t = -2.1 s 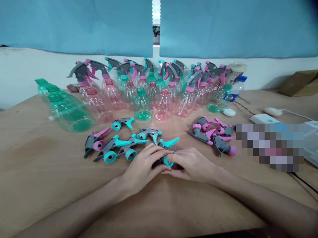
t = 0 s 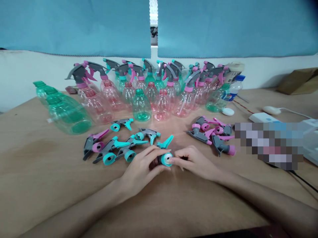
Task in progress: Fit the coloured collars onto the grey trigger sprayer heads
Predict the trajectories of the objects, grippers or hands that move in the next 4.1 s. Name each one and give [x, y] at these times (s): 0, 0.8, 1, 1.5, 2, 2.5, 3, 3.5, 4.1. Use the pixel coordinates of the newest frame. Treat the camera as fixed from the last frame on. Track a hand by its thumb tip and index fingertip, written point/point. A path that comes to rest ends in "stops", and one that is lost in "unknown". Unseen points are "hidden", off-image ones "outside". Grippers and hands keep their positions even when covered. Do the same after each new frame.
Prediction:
grey sprayer head with teal collar: [163, 157] [162, 157] [162, 157] [161, 158] [161, 157] [162, 157] [163, 159] [163, 156] [202, 123]
white ring gasket: [168, 159] [168, 161] [167, 162] [167, 162] [167, 161] [167, 160] hidden hidden [202, 125]
left hand: [166, 166]/[170, 155] [167, 167]/[171, 155] [167, 168]/[170, 155] [167, 167]/[170, 157] [168, 166]/[170, 158] [167, 165]/[170, 155] [169, 166]/[171, 158] [168, 162]/[171, 153] [198, 133]/[204, 120]
right hand: [169, 160]/[182, 170] [175, 164]/[172, 161] [175, 164]/[172, 160] [174, 165]/[170, 160] [169, 163]/[168, 159] [172, 162]/[169, 158] [171, 161]/[171, 160] [172, 161]/[169, 159] [176, 154]/[176, 153]

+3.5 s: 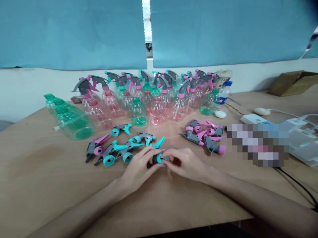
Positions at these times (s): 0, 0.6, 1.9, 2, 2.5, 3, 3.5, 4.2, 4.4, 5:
grey sprayer head with teal collar: [157, 156] [188, 126] [221, 135] stops
grey sprayer head with teal collar: [145, 138] [145, 138] [141, 132] [142, 131] [159, 155] [159, 153] [158, 151] [165, 156] [159, 150] [157, 150]
white ring gasket: hidden hidden [144, 126] [146, 126] [165, 152] [160, 147] [158, 149] [167, 158] [161, 150] [161, 151]
left hand: [163, 162]/[165, 154] [190, 135]/[194, 123] [144, 133]/[143, 123] [147, 134]/[146, 124] [162, 157]/[167, 149] [165, 153]/[162, 141] [166, 155]/[160, 148] [172, 164]/[172, 151] [165, 155]/[165, 144] [164, 156]/[165, 146]
right hand: [165, 161]/[163, 159] [171, 155]/[171, 155] [169, 156]/[167, 155] [169, 156]/[167, 155] [171, 159]/[166, 153] [172, 154]/[170, 145] [169, 149]/[169, 148] [172, 145]/[172, 136] [173, 151]/[173, 141] [162, 163]/[160, 150]

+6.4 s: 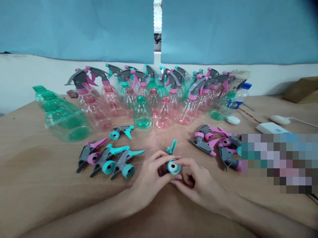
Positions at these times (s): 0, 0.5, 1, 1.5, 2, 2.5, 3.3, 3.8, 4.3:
white ring gasket: [174, 167] [176, 171] [177, 171] [178, 166] [182, 168] [180, 165] [181, 169] [178, 170] [174, 164]
left hand: [178, 176]/[180, 162] [179, 179]/[182, 173] [178, 178]/[182, 174] [176, 175]/[184, 168] [181, 176]/[183, 169] [181, 178]/[184, 168] [183, 179]/[183, 167] [183, 179]/[183, 167] [179, 172]/[180, 163]
right hand: [177, 178]/[175, 167] [178, 182]/[176, 171] [178, 183]/[174, 175] [177, 181]/[180, 181] [179, 176]/[181, 171] [180, 167]/[186, 168] [181, 166]/[192, 178] [181, 166]/[189, 176] [183, 172]/[180, 167]

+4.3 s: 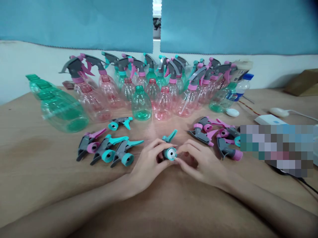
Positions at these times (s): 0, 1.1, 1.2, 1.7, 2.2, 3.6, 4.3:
grey sprayer head with teal collar: [168, 152] [168, 155] [168, 155] [170, 155] [169, 154] [163, 135] [215, 126]
white ring gasket: [171, 153] [173, 157] [173, 157] [176, 157] hidden [168, 136] hidden
left hand: [177, 160]/[177, 152] [172, 161]/[176, 155] [171, 161]/[177, 156] [178, 165]/[179, 154] [177, 160]/[180, 151] [174, 142]/[171, 133] [213, 142]/[220, 134]
right hand: [180, 160]/[178, 156] [178, 160]/[175, 155] [178, 159]/[175, 156] [179, 156]/[178, 156] [177, 165]/[174, 161] [180, 159]/[187, 165] [172, 158]/[178, 162]

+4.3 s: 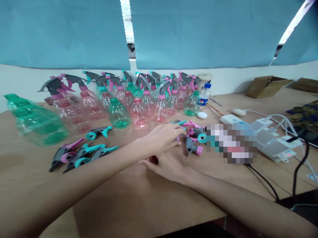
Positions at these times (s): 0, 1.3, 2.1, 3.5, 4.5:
grey sprayer head with teal collar: [98, 154] [135, 161] [136, 153] [138, 153] [139, 155]
left hand: [178, 143]/[184, 136] [144, 167]/[146, 155] [146, 158]/[146, 150] [144, 160]/[148, 149] [144, 162]/[150, 155]
right hand: [143, 162]/[149, 164] [145, 158]/[148, 161] [145, 159]/[145, 153] [142, 163]/[142, 154] [143, 164]/[145, 155]

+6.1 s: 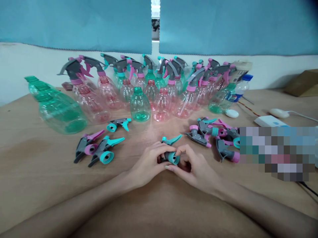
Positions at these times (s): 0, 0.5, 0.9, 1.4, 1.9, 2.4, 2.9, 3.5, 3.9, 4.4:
grey sprayer head with teal collar: [170, 155] [168, 151] [168, 152] [166, 147] [169, 149] [171, 154] [173, 155] [173, 156] [169, 152] [168, 155]
white ring gasket: [175, 157] [176, 157] [175, 153] [180, 144] [183, 145] [176, 154] [177, 154] [176, 157] [173, 153] [175, 155]
left hand: [175, 164]/[178, 157] [174, 160]/[178, 151] [176, 161]/[178, 150] [174, 157]/[173, 144] [174, 158]/[175, 145] [177, 163]/[178, 149] [179, 166]/[179, 152] [179, 166]/[180, 152] [175, 160]/[178, 150] [173, 159]/[178, 149]
right hand: [171, 168]/[177, 159] [171, 165]/[175, 162] [176, 155]/[178, 160] [185, 149]/[180, 147] [185, 147]/[179, 143] [182, 153]/[179, 154] [181, 153]/[180, 154] [183, 152]/[182, 153] [180, 160]/[176, 156] [180, 159]/[177, 157]

